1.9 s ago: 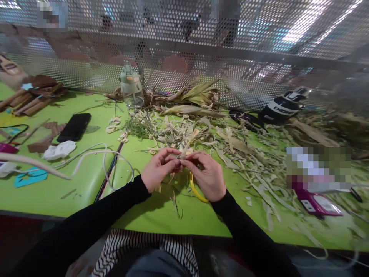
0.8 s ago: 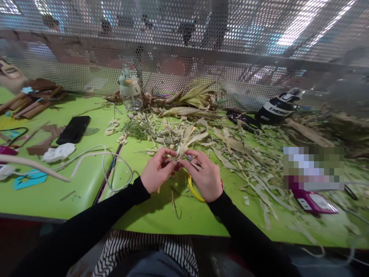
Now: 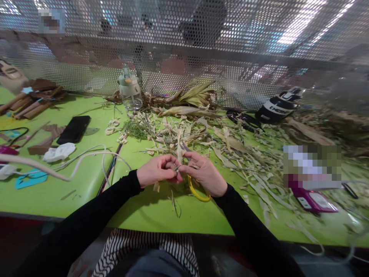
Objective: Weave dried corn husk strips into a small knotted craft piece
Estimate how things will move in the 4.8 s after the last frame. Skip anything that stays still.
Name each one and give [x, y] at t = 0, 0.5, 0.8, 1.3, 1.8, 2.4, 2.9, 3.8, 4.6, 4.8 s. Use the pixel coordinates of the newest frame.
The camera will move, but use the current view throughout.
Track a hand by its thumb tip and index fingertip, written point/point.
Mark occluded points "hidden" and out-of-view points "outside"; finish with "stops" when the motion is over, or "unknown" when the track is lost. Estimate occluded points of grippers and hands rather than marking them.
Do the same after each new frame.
knotted corn husk strips: [177, 167] [179, 158] [176, 155] [177, 157] [180, 157] [181, 161] [181, 161] [181, 158] [177, 158] [177, 157]
left hand: [180, 175]/[178, 168] [179, 154]/[176, 159] [175, 155]/[174, 157] [177, 155]/[172, 159] [181, 158]/[177, 157] [179, 158]/[177, 158] [187, 167]/[180, 159] [180, 160]/[176, 155] [178, 156]/[174, 155] [182, 160]/[175, 158]
right hand: [179, 166]/[177, 158] [182, 161]/[183, 160] [181, 158]/[181, 168] [181, 163]/[178, 159] [184, 157]/[184, 161] [185, 158]/[186, 160] [186, 157]/[187, 158] [188, 156]/[190, 154] [181, 162]/[181, 160] [183, 161]/[181, 160]

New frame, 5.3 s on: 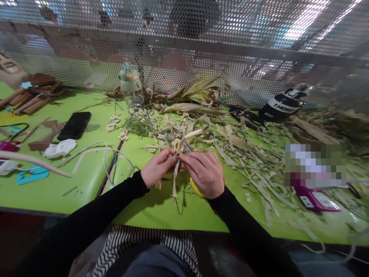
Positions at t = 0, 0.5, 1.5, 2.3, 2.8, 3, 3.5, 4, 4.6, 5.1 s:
knotted corn husk strips: [178, 155] [177, 157] [186, 158] [185, 162] [179, 162] [177, 163] [183, 162] [185, 163] [184, 165] [186, 168]
left hand: [184, 156]/[178, 158] [181, 154]/[178, 161] [186, 165]/[183, 166] [192, 166]/[186, 171] [188, 164]/[184, 170] [184, 166]/[181, 171] [185, 171]/[183, 174] [192, 169]/[188, 174] [188, 166]/[184, 173] [188, 171]/[188, 178]
right hand: [184, 161]/[181, 157] [182, 167]/[175, 166] [192, 155]/[193, 156] [186, 158]/[191, 153] [184, 163]/[181, 159] [181, 163]/[177, 161] [183, 163]/[183, 161] [186, 162]/[185, 165] [195, 160]/[186, 157] [191, 160]/[187, 162]

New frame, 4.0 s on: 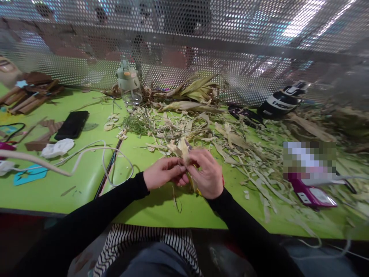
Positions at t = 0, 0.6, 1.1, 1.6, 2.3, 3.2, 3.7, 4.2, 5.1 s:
knotted corn husk strips: [184, 162] [183, 163] [185, 166] [184, 165] [186, 164] [182, 157] [180, 158] [182, 155] [178, 156]
left hand: [191, 167]/[187, 172] [187, 164]/[183, 171] [187, 169]/[187, 176] [187, 166]/[186, 176] [186, 173]/[187, 169] [185, 161]/[177, 158] [184, 161]/[180, 156] [181, 156]/[177, 154] [182, 159]/[176, 157]
right hand: [186, 160]/[184, 163] [194, 158]/[185, 155] [190, 158]/[186, 160] [186, 166]/[181, 161] [193, 159]/[192, 162] [187, 160]/[182, 159] [187, 159]/[183, 160] [188, 157]/[188, 158] [181, 163]/[177, 160]

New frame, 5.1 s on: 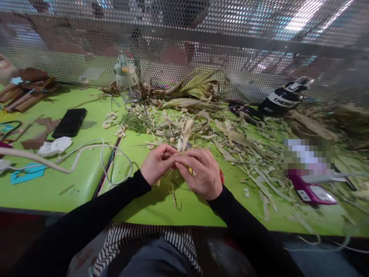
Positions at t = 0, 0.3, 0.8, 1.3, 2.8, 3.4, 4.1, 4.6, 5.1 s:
knotted corn husk strips: [178, 154] [175, 157] [172, 161] [171, 162] [179, 160] [184, 160] [187, 171] [182, 153] [180, 146]
left hand: [182, 157]/[176, 155] [175, 166]/[174, 163] [174, 169]/[174, 164] [179, 169]/[178, 165] [186, 165]/[181, 160] [182, 154]/[180, 154] [192, 175]/[190, 173] [181, 153]/[183, 150] [177, 146]/[179, 141]
right hand: [180, 161]/[176, 158] [177, 165]/[174, 163] [177, 166]/[175, 169] [170, 157]/[172, 160] [173, 157]/[175, 158] [170, 146]/[172, 148] [164, 145]/[166, 147] [177, 133]/[171, 137] [186, 151]/[184, 150]

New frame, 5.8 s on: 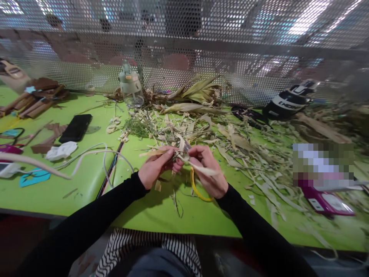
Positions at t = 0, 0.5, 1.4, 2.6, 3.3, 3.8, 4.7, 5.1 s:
knotted corn husk strips: [181, 155] [183, 157] [180, 158] [184, 163] [183, 166] [179, 161] [179, 158] [183, 161]
left hand: [175, 149]/[178, 151] [183, 156]/[182, 157] [181, 153]/[175, 156] [184, 159]/[181, 162] [185, 167]/[181, 175] [176, 152]/[178, 159] [181, 155]/[178, 158] [181, 163]/[181, 158]
right hand: [190, 159]/[188, 157] [188, 154]/[182, 157] [184, 155]/[185, 160] [186, 157]/[188, 160] [186, 158]/[187, 164] [184, 160]/[187, 167] [181, 164]/[182, 169] [188, 160]/[188, 165]

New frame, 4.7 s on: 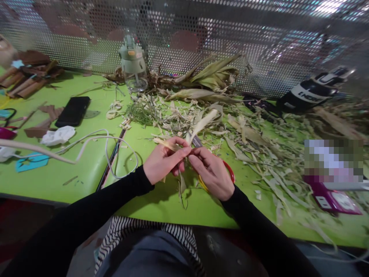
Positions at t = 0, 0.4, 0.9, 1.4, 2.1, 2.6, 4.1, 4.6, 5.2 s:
knotted corn husk strips: [188, 149] [192, 153] [191, 152] [191, 154] [189, 145] [192, 154] stops
left hand: [192, 147]/[187, 150] [191, 156]/[190, 150] [190, 155]/[189, 152] [194, 158]/[190, 159] [194, 147]/[187, 150] [196, 156]/[191, 158] [193, 154]/[193, 148] [192, 151]/[188, 151] [192, 152]/[192, 151]
right hand: [190, 157]/[190, 161] [198, 152]/[197, 157] [194, 153]/[192, 157] [196, 152]/[195, 155] [191, 158]/[192, 151] [189, 171]/[182, 168] [195, 158]/[195, 158] [198, 158]/[194, 159] [198, 163]/[192, 156]

